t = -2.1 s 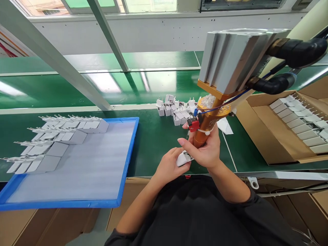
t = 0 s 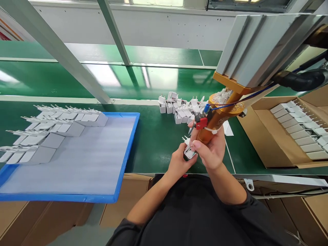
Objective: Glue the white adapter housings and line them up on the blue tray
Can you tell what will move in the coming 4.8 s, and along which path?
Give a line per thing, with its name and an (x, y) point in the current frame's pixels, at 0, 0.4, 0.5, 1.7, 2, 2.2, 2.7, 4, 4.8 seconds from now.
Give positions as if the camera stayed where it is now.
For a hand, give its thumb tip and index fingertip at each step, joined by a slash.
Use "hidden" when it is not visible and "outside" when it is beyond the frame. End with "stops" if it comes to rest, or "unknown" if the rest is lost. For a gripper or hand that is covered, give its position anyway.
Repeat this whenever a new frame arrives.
orange and silver glue dispenser: (227, 100) (239, 102) (240, 101) (240, 102) (240, 102) (241, 104) (240, 107) (234, 104) (217, 105)
white adapter housing: (190, 152) (179, 157) (179, 156) (177, 157) (177, 155) (156, 137) (143, 129) stops
white adapter housing: (162, 106) (162, 106) (162, 106) (162, 106) (162, 106) (162, 106) (162, 106) (175, 153) (184, 156)
left hand: (196, 156)/(192, 148) (182, 160)/(181, 153) (182, 163)/(181, 154) (180, 158)/(180, 152) (179, 158)/(178, 149) (158, 139)/(153, 131) (161, 115)/(150, 96) (177, 154)/(174, 148) (189, 161)/(187, 154)
right hand: (194, 142)/(201, 131) (199, 131)/(215, 123) (200, 131)/(216, 122) (205, 132)/(217, 122) (207, 130)/(218, 122) (212, 134)/(220, 125) (215, 134)/(222, 126) (209, 135)/(217, 126) (187, 134)/(196, 129)

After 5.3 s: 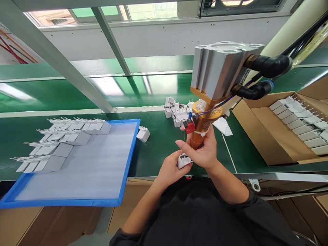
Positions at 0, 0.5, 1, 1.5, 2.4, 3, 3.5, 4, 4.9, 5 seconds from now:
orange and silver glue dispenser: (209, 106) (208, 105) (211, 104) (222, 102) (225, 102) (238, 99) (257, 101) stops
white adapter housing: (184, 161) (190, 161) (183, 160) (176, 159) (171, 149) (170, 151) (177, 152) (174, 153) (176, 155) (177, 155)
black tweezers: (193, 145) (193, 145) (193, 145) (193, 145) (193, 145) (193, 145) (194, 144) (197, 146) (189, 155) (189, 155)
left hand: (189, 164)/(189, 156) (198, 162)/(195, 150) unknown
right hand: (176, 142)/(190, 132) (176, 141)/(189, 134) (184, 145)/(191, 135) (191, 132)/(204, 126) (196, 132)/(208, 126) (207, 129)/(220, 117) (204, 149)/(203, 142) (199, 152)/(199, 149) (195, 161)/(190, 159) (194, 161)/(189, 158)

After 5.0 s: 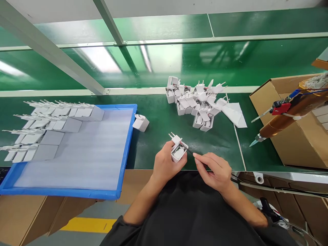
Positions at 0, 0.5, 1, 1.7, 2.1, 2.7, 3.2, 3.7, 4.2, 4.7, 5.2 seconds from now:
orange and silver glue dispenser: (316, 89) (316, 89) (316, 89) (316, 89) (316, 89) (316, 89) (300, 37) (298, 65) (301, 64) (302, 68) (315, 69)
white adapter housing: (179, 151) (180, 151) (178, 154) (177, 153) (169, 147) (170, 149) (171, 150) (152, 131) (144, 128) stops
white adapter housing: (171, 96) (171, 96) (171, 96) (171, 96) (171, 96) (171, 96) (171, 96) (171, 96) (171, 96) (170, 117) (173, 146)
black tweezers: (194, 153) (191, 154) (196, 154) (200, 158) (197, 142) (197, 146) stops
left hand: (182, 152)/(177, 145) (182, 151)/(178, 143) (182, 157)/(178, 147) (180, 156)/(178, 147) (175, 149)/(173, 141) (169, 151)/(173, 135) (175, 152)/(171, 144) (157, 130)/(149, 126) (169, 105)/(162, 80) (172, 126)/(164, 99) (173, 149)/(180, 137)
right hand: (199, 159)/(194, 157) (196, 160)/(190, 156) (202, 159)/(195, 157) (207, 160)/(200, 159) (200, 145)/(196, 142) (256, 116)/(284, 98) (243, 98)/(266, 78) (239, 105)/(241, 100) (237, 109)/(238, 104) (241, 110)/(242, 105) (246, 111)/(247, 106)

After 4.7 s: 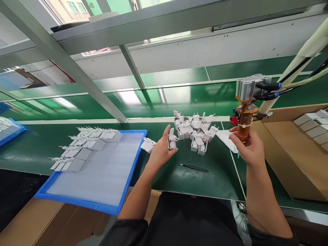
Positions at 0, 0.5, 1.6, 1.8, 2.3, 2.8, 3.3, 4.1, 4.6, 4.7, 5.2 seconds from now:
orange and silver glue dispenser: (248, 109) (239, 114) (175, 125) (174, 125) (170, 126) (165, 132) (153, 135) (200, 126) (207, 124) (209, 124) (213, 123)
white adapter housing: (173, 140) (173, 166) (179, 169) (180, 170) (183, 171) (186, 173) (183, 164) (170, 166) (171, 163) (171, 163) (171, 166)
left hand: (175, 149)/(168, 126) (175, 170)/(181, 158) (186, 174)/(183, 164) (187, 175)/(184, 165) (188, 176)/(189, 167) (196, 175)/(191, 165) (189, 169)/(186, 160) (175, 172)/(173, 159) (172, 166)/(175, 157) (172, 166)/(176, 154) (177, 167)/(175, 161)
right hand: (230, 136)/(232, 132) (230, 137)/(233, 133) (173, 147)/(182, 149) (172, 148)/(182, 150) (164, 151)/(176, 147) (169, 152)/(177, 151) (176, 154)/(184, 150) (201, 142)/(212, 141) (204, 142)/(214, 140) stops

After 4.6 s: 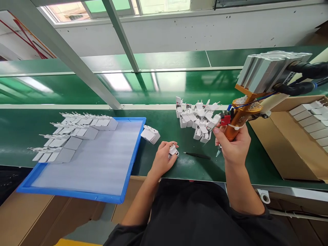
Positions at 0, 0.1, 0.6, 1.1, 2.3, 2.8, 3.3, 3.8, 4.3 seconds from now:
orange and silver glue dispenser: (247, 103) (247, 104) (248, 104) (248, 106) (250, 107) (247, 120) (251, 116) (256, 111) (254, 114)
white adapter housing: (148, 133) (148, 133) (148, 133) (148, 133) (147, 136) (120, 153) hidden hidden hidden
white adapter housing: (153, 137) (153, 137) (153, 137) (153, 137) (149, 138) (123, 154) hidden hidden hidden
white adapter housing: (173, 151) (173, 152) (173, 155) (170, 153) (151, 141) (127, 155) hidden hidden hidden
left hand: (173, 154)/(177, 146) (174, 154)/(177, 142) (178, 155)/(176, 150) (169, 145)/(170, 141) (151, 136)/(144, 127) (116, 150)/(117, 140) (114, 134)/(93, 127) (104, 134)/(92, 137) (121, 127)/(114, 135)
right hand: (213, 129)/(223, 128) (213, 129)/(223, 127) (214, 130)/(224, 128) (216, 130)/(225, 130) (221, 130)/(228, 131) (226, 131)/(236, 129) unknown

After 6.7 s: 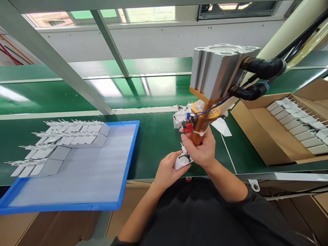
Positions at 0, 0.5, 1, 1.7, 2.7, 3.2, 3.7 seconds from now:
orange and silver glue dispenser: (207, 107) (207, 106) (207, 105) (212, 102) (255, 90) stops
white adapter housing: (182, 161) (183, 162) (189, 162) (185, 157) (185, 158) (185, 152) (187, 155)
black tweezers: hidden hidden hidden hidden (201, 155) (198, 152) (202, 164)
left hand: (188, 165)/(184, 155) (188, 165)/(186, 155) (196, 163)/(193, 151) (189, 162)/(186, 153) (187, 159)/(187, 154) (189, 159)/(186, 148) (190, 162)/(189, 150)
right hand: (182, 136)/(188, 135) (175, 140)/(187, 135) (175, 139)/(185, 138) (188, 137)/(192, 133) (202, 157)/(200, 149) (200, 153)/(198, 148) (208, 164)/(204, 163)

